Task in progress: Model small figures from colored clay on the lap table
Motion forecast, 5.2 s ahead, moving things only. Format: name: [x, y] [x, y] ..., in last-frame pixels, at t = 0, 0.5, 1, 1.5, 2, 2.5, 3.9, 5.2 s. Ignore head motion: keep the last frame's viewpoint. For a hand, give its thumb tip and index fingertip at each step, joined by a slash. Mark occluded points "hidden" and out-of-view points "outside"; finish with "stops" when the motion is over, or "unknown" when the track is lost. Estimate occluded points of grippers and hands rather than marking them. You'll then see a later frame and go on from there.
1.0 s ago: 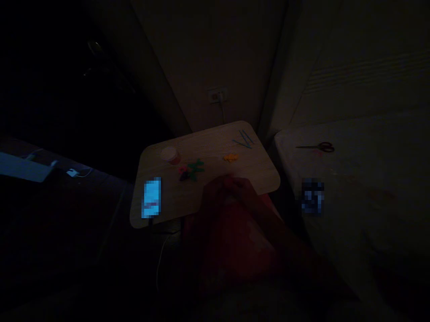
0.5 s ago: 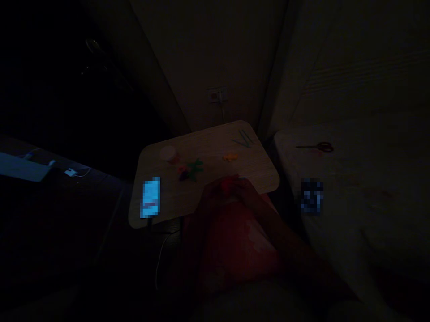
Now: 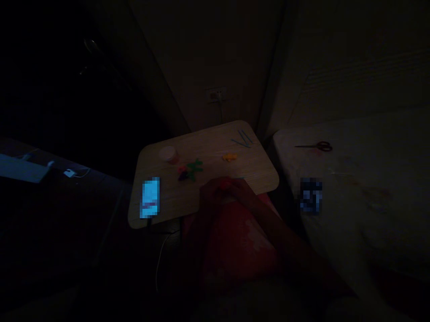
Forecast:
left hand: [227, 184]/[230, 180] [233, 192]/[235, 176] [227, 182]/[231, 180] [222, 183]/[229, 180] [226, 181]/[227, 170] [235, 191]/[234, 176] [232, 188]/[229, 171] [226, 183]/[223, 172]
right hand: [223, 184]/[222, 191] [226, 183]/[227, 192] [227, 184]/[219, 190] [224, 185]/[223, 190] [229, 178]/[227, 181] [227, 183]/[225, 187] [229, 181]/[228, 189] [224, 184]/[222, 179]

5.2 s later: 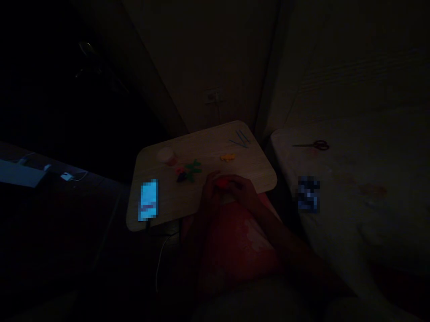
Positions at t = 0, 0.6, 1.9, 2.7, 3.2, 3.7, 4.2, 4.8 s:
red clay lump: [222, 182] [226, 182] [228, 183] [227, 185] [223, 187] [221, 187] [208, 179] hidden
left hand: [225, 184]/[221, 172] [228, 188]/[227, 176] [231, 187]/[231, 176] [228, 187]/[232, 181] [228, 188]/[228, 190] [225, 186]/[229, 186] [202, 172]/[208, 180] [217, 176]/[215, 164]
right hand: [223, 185]/[220, 180] [227, 182]/[225, 185] [230, 180]/[228, 191] [227, 185]/[228, 192] [224, 190]/[224, 199] [221, 191]/[220, 194] [228, 209]/[232, 213] [237, 178]/[227, 178]

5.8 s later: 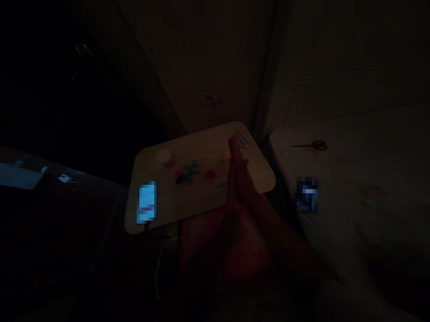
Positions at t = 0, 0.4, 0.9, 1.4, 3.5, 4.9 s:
small red clay strip: hidden hidden [230, 186] [231, 182] hidden [226, 175]
left hand: [229, 198]/[239, 167] [243, 185]/[243, 182] [234, 183]/[225, 174] [232, 183]/[225, 176] [232, 169]/[231, 163] [223, 173]/[222, 172]
right hand: [243, 160]/[231, 136] [263, 158]/[246, 143] [231, 194]/[226, 179] [234, 186]/[228, 183] [200, 177]/[219, 140] [232, 178]/[228, 173]

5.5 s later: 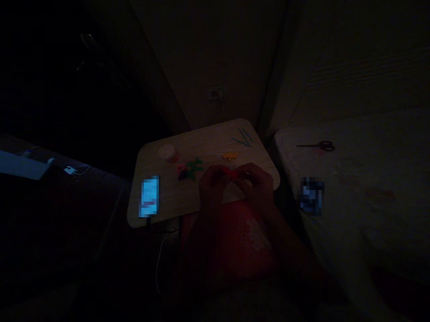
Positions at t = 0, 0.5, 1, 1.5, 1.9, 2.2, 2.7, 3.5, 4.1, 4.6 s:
left hand: [232, 173]/[225, 171] [231, 177]/[225, 169] [229, 177]/[230, 176] [227, 176]/[228, 176] [229, 177]/[228, 173] [229, 178]/[230, 170] [231, 175]/[229, 173] [235, 181]/[233, 179] [231, 178]/[232, 173] [227, 179]/[232, 176]
right hand: [231, 178]/[234, 176] [234, 178]/[232, 178] [232, 181]/[229, 179] [233, 183]/[231, 181] [232, 184]/[230, 183] [234, 184]/[232, 185] [232, 184]/[232, 184] [237, 182]/[238, 180] [238, 181]/[239, 178] [235, 182]/[233, 182]

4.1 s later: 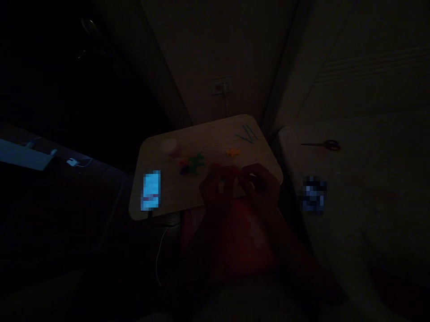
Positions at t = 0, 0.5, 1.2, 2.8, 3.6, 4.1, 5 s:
small red clay strip: [234, 173] [233, 173] [236, 176] [238, 180] [235, 170] [225, 166] [229, 164]
yellow clay figure: [232, 152] [232, 152] [232, 152] [232, 152] [232, 152] [234, 156] [235, 160]
left hand: [234, 174]/[235, 169] [229, 175]/[235, 173] [237, 178]/[236, 174] [240, 183]/[238, 181] [238, 174]/[232, 174] [230, 167]/[229, 165] [230, 166]/[227, 162]
right hand: [241, 178]/[241, 174] [238, 179]/[236, 179] [240, 179]/[237, 174] [241, 183]/[240, 181] [245, 167]/[244, 167] unknown

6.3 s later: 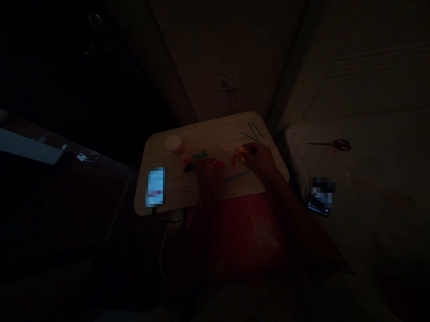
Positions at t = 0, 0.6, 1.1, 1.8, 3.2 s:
red clay lump: [219, 166] [227, 167] [236, 173] [219, 166] [218, 165]
left hand: [218, 165]/[217, 162] [230, 169]/[226, 163] [238, 180]/[240, 168] [223, 166]/[223, 165] [222, 168]/[223, 164]
right hand: [240, 152]/[242, 149] [235, 162]/[234, 161] [234, 174]/[230, 179] [276, 156]/[271, 166] [256, 166]/[252, 160]

